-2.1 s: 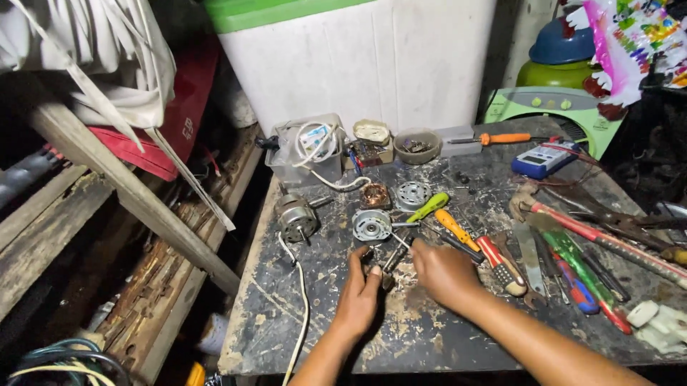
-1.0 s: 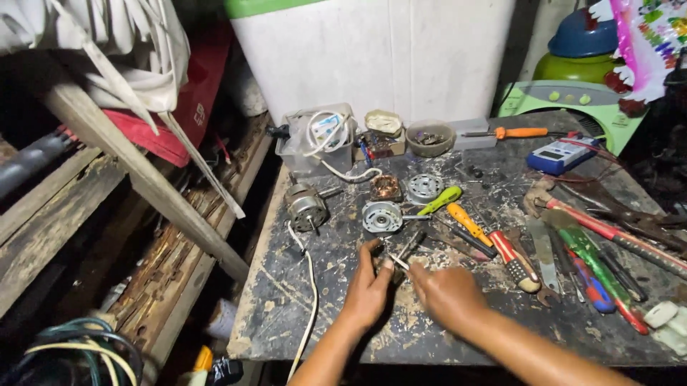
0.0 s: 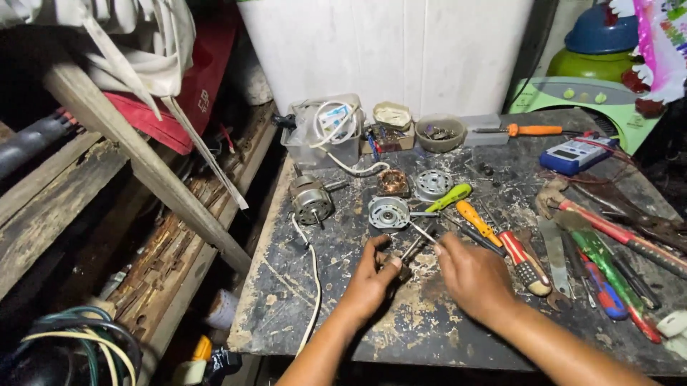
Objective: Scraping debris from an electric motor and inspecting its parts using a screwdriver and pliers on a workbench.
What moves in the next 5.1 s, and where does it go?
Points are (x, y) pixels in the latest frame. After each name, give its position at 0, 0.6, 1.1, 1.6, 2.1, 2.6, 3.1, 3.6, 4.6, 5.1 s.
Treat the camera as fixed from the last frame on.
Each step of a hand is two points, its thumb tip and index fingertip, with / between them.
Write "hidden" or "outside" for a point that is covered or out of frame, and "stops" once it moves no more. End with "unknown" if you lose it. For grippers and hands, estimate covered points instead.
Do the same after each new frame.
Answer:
motor rotor with steel shaft: (403, 264) (400, 264) (400, 261) (399, 263) (400, 266) (399, 267) (403, 263) (402, 267) (365, 263) (375, 254)
thin metal scraper: (424, 234) (416, 242) (410, 249) (404, 256) (398, 262) (411, 250) (424, 237) (437, 225) hidden hidden
left hand: (397, 265)/(386, 236) (389, 258)/(387, 236) (386, 253)/(387, 233) (383, 253)/(386, 233) (383, 253)/(386, 233) (385, 254)/(386, 234) (394, 259)/(386, 235) (399, 268)/(384, 234) (366, 264)/(348, 239) (373, 258)/(356, 233)
right hand: (440, 247)/(440, 246) (428, 253)/(435, 259) (427, 258)/(437, 262) (428, 253)/(434, 261) (418, 273)/(425, 280) (430, 254)/(443, 276) (425, 257)/(437, 275) (441, 244)/(457, 271) (456, 259)/(459, 239) (527, 353)/(524, 307)

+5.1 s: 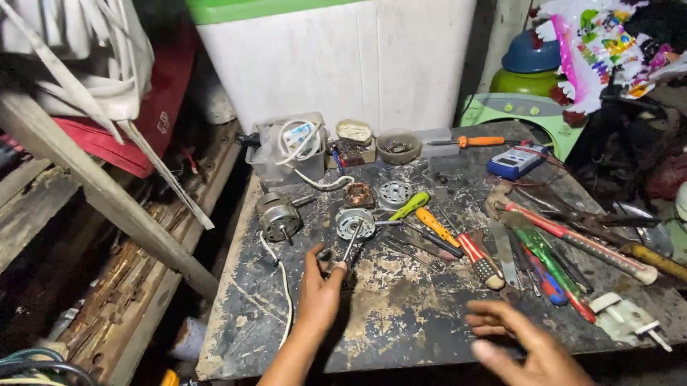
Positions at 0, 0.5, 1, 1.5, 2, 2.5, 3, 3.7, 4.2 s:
motor rotor with steel shaft: (341, 267) (343, 275) (341, 279) (338, 281) (333, 271) (353, 274) (361, 271) (355, 277) (352, 271)
silver motor end cap with bearing: (355, 224) (355, 224) (355, 224) (347, 222) (382, 199) (408, 223) (405, 226) (391, 233) (385, 233)
left hand: (339, 271)/(322, 248) (343, 278)/(322, 251) (343, 284)/(321, 254) (343, 284)/(325, 259) (335, 274)/(330, 260) (351, 274)/(352, 261) (362, 271)/(363, 260) (367, 288)/(355, 268) (364, 277)/(358, 265)
right hand: (481, 350)/(477, 308) (624, 312)/(593, 290) (442, 281)/(435, 254) (373, 239)/(354, 234) (388, 215)/(383, 204) (416, 232)/(413, 215) (415, 231)/(412, 219) (394, 250)/(393, 228) (389, 258)/(383, 233)

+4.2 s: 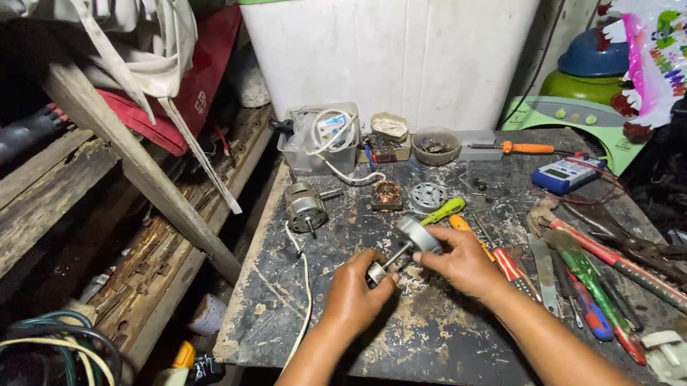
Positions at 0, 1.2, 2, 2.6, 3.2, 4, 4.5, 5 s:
motor rotor with steel shaft: (379, 271) (380, 268) (373, 271) (370, 270) (367, 279) (373, 277) (373, 282) (357, 267)
silver motor end cap with bearing: (419, 235) (397, 238) (391, 240) (387, 239) (401, 229) (391, 247) (437, 210) (370, 223)
left hand: (391, 278)/(386, 265) (392, 276)/(389, 260) (384, 280)/(385, 259) (380, 279)/(381, 259) (376, 290)/(374, 273) (385, 285)/(383, 279) (380, 293)/(378, 286) (367, 275)/(361, 266)
right hand: (419, 261)/(415, 234) (403, 260)/(398, 226) (400, 260)/(385, 236) (394, 258)/(383, 236) (406, 250)/(402, 222) (399, 267)/(386, 249) (433, 231)/(439, 207) (380, 245)/(382, 237)

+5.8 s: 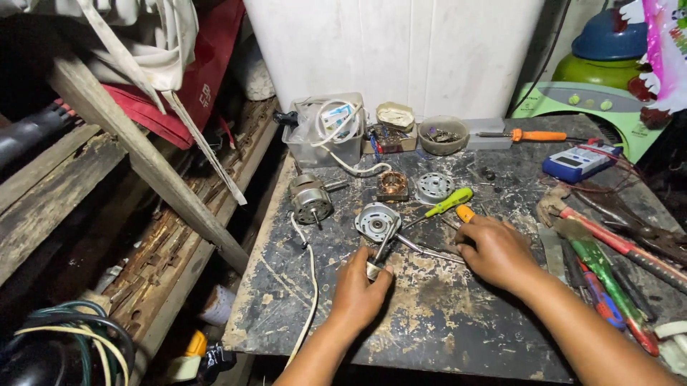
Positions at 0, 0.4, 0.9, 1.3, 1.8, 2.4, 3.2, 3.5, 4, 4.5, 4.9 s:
motor rotor with steel shaft: (375, 267) (381, 264) (395, 266) (390, 263) (391, 262) (394, 264) (395, 264) (398, 269) (396, 271) (396, 279) (400, 279)
thin metal scraper: (432, 253) (434, 251) (426, 228) (414, 245) (413, 243) (416, 247) (411, 242) (411, 244) (419, 238) (419, 237) (403, 267)
left hand: (387, 271)/(379, 260) (395, 266)/(388, 255) (409, 274)/(405, 261) (406, 268)/(403, 257) (403, 267)/(395, 252) (403, 266)/(401, 259) (406, 270)/(402, 259) (406, 273)/(404, 261) (399, 271)/(404, 259) stops
right hand: (465, 247)/(461, 241) (456, 256)/(458, 255) (453, 238)/(452, 231) (427, 257)/(430, 261) (426, 261)/(430, 269) (436, 261)/(436, 264) (426, 262)/(424, 263) (426, 259)/(427, 273) (427, 259)/(424, 261) (428, 253)/(423, 259) (422, 267)/(421, 283)

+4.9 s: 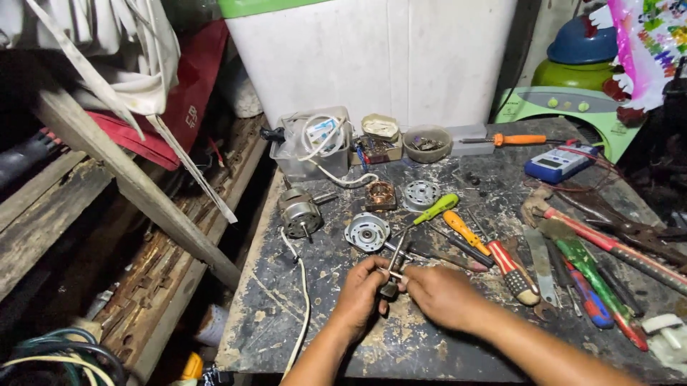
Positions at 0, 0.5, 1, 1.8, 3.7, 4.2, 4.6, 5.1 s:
motor rotor with steel shaft: (390, 285) (387, 285) (386, 281) (383, 283) (400, 275) (398, 276) (396, 277) (391, 275)
thin metal scraper: (392, 273) (392, 272) (412, 235) (406, 252) (424, 281) (422, 282) (422, 282) (413, 281)
white plastic gearbox: (667, 338) (667, 338) (667, 338) (667, 338) (667, 338) (667, 338) (684, 329) (454, 219)
green and black pliers: hidden hidden hidden hidden hidden (630, 241) (625, 270) (625, 270)
left hand: (384, 275)/(392, 267) (381, 275)/(392, 269) (379, 273)/(389, 264) (367, 249)/(389, 264) (399, 259)/(402, 266) (398, 259)/(402, 268) (398, 259)/(402, 264) (386, 259)/(391, 265)
right hand: (410, 272)/(410, 289) (410, 275)/(412, 282) (428, 248)/(431, 255) (425, 264)/(427, 265) unknown

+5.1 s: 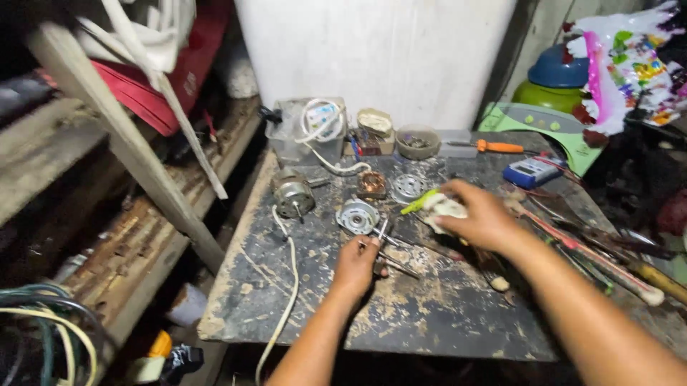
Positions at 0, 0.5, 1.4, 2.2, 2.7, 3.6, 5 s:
motor rotor with steel shaft: (378, 257) (375, 256) (381, 261) (393, 276) (382, 262) (385, 258) (398, 259)
thin metal scraper: (398, 265) (397, 263) (402, 266) (417, 279) (404, 266) (409, 263) hidden
white plastic gearbox: (442, 211) (398, 205) stops
screwdriver with stars-and-stripes handle: (491, 270) (491, 270) (492, 250) (560, 255) (571, 267) (623, 261) hidden
left hand: (375, 242)/(379, 249) (374, 240)/(377, 248) (376, 240)/(383, 248) (388, 250)/(396, 262) (377, 242)/(385, 250) (384, 243)/(388, 248) (408, 262)/(405, 243)
right hand: (444, 226)/(445, 195) (472, 227)/(473, 198) (495, 280)/(485, 260) (553, 282)/(558, 272) (548, 298)/(537, 275) (481, 270)/(476, 248) (450, 244)/(447, 237)

